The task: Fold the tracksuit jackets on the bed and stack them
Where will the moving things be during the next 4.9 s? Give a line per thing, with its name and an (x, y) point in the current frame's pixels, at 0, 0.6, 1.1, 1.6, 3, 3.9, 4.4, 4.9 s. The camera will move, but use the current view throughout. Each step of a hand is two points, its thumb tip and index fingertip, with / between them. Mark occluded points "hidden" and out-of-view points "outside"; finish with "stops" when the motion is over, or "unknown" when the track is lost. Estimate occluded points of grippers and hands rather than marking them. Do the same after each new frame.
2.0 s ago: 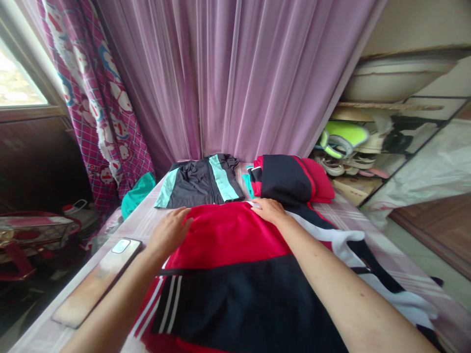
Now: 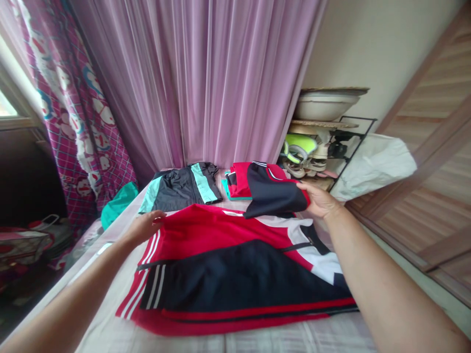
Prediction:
red, navy and white tracksuit jacket: (239, 257) (243, 273) (242, 275) (250, 284) (237, 278) stops
left hand: (161, 222)/(165, 220) (154, 251)/(162, 253) (216, 242)/(231, 231) (265, 275)/(260, 263) (179, 229)/(172, 234) stops
right hand: (293, 186)/(286, 185) (313, 237)/(306, 228) (286, 266)/(276, 261) (290, 272)/(285, 276) (293, 215)/(299, 225) (303, 222)/(302, 227) (291, 213)/(290, 211) (286, 209)/(286, 206)

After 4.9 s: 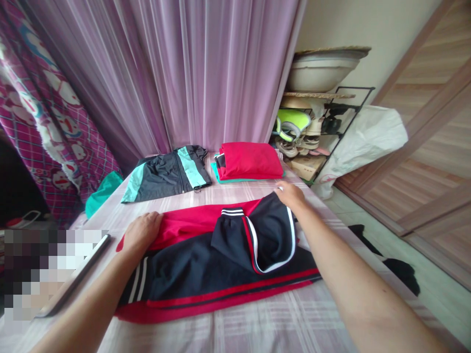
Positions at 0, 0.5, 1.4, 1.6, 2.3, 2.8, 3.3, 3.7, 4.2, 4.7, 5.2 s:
red, navy and white tracksuit jacket: (227, 258) (226, 256) (226, 253) (225, 252) (225, 244) (229, 245) (227, 247) (226, 247) (227, 246) (228, 244) (225, 247)
left hand: (162, 216)/(159, 223) (163, 216)/(158, 222) (164, 216)/(159, 220) (154, 218)/(153, 223) (197, 209)/(193, 207) (218, 244)/(215, 223) unknown
right hand: (276, 189)/(277, 186) (272, 189)/(276, 187) (260, 202)/(259, 194) (275, 197)/(280, 192) (281, 202)/(276, 199) (285, 213)/(278, 212) (290, 252)/(274, 245) (288, 243)/(273, 235) (290, 224)/(276, 222) (275, 199)/(270, 200) (264, 196)/(261, 194)

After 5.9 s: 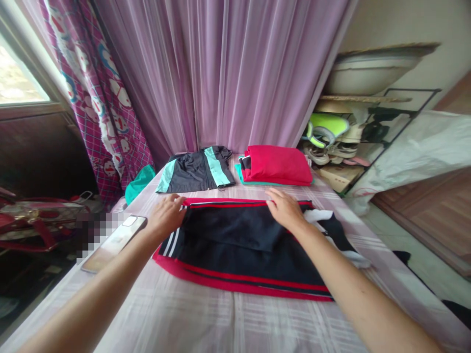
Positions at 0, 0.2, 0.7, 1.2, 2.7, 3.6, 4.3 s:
left hand: (187, 209)/(188, 200) (207, 213)/(205, 202) (210, 216)/(207, 204) (201, 214)/(206, 210) (212, 263)/(218, 253) (211, 262)/(218, 254) (153, 244)/(150, 235)
right hand: (268, 202)/(263, 193) (232, 215)/(231, 204) (283, 211)/(287, 203) (276, 235)/(271, 225) (309, 258)/(298, 249) stops

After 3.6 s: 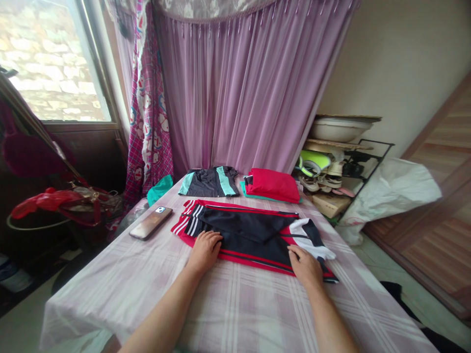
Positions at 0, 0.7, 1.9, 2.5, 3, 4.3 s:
left hand: (220, 243)/(225, 239) (179, 225)/(176, 220) (181, 227)/(180, 224) (176, 228)/(180, 223) (203, 239)/(205, 232) (201, 238)/(204, 232)

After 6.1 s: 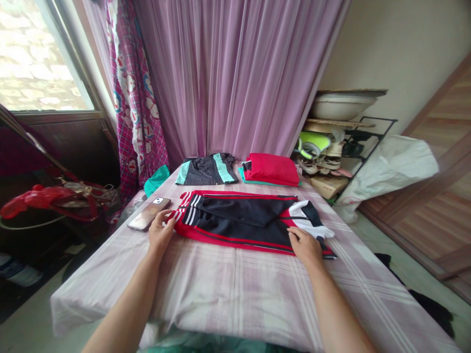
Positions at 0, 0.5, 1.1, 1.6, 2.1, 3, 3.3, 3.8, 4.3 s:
red, navy and white tracksuit jacket: (248, 221) (248, 220) (247, 220) (246, 220) (245, 223) (241, 225) (238, 228) (248, 223) (242, 224)
left hand: (173, 218)/(172, 212) (173, 221)/(175, 219) (175, 219)/(179, 215) (204, 222)/(205, 219) (185, 194)/(184, 194) (193, 189)/(190, 188) (189, 192)/(188, 191) (188, 197)/(184, 196) (179, 225)/(172, 228)
right hand: (292, 233)/(285, 229) (292, 233)/(285, 230) (292, 233)/(285, 229) (284, 223)/(279, 217) (251, 217)/(249, 214) (235, 193)/(235, 197) (219, 195)/(219, 186) (205, 200)/(204, 195) (198, 201)/(191, 192)

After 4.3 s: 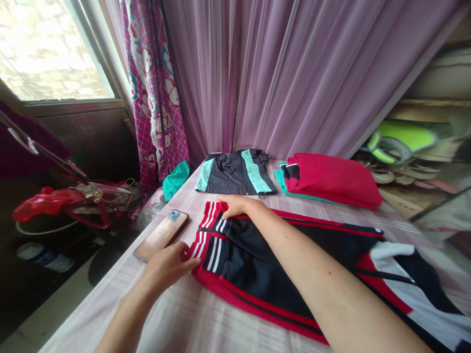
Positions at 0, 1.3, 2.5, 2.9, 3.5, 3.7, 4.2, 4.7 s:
red, navy and white tracksuit jacket: (291, 270) (334, 274) (288, 240) (264, 241) (267, 255) (268, 254) (266, 253) (268, 250)
left hand: (199, 258)/(189, 258) (362, 318)/(354, 299) (237, 227)/(226, 223) (218, 237)/(210, 238) (223, 268)/(215, 271) (223, 240)/(219, 250) (230, 247)/(221, 254) (228, 232)/(221, 239)
right hand: (223, 220)/(214, 203) (312, 226)/(309, 211) (313, 163)/(313, 152) (302, 214)/(307, 204) (316, 268)/(310, 259) (319, 254)/(313, 267) (309, 252)/(311, 272) (326, 246)/(322, 253)

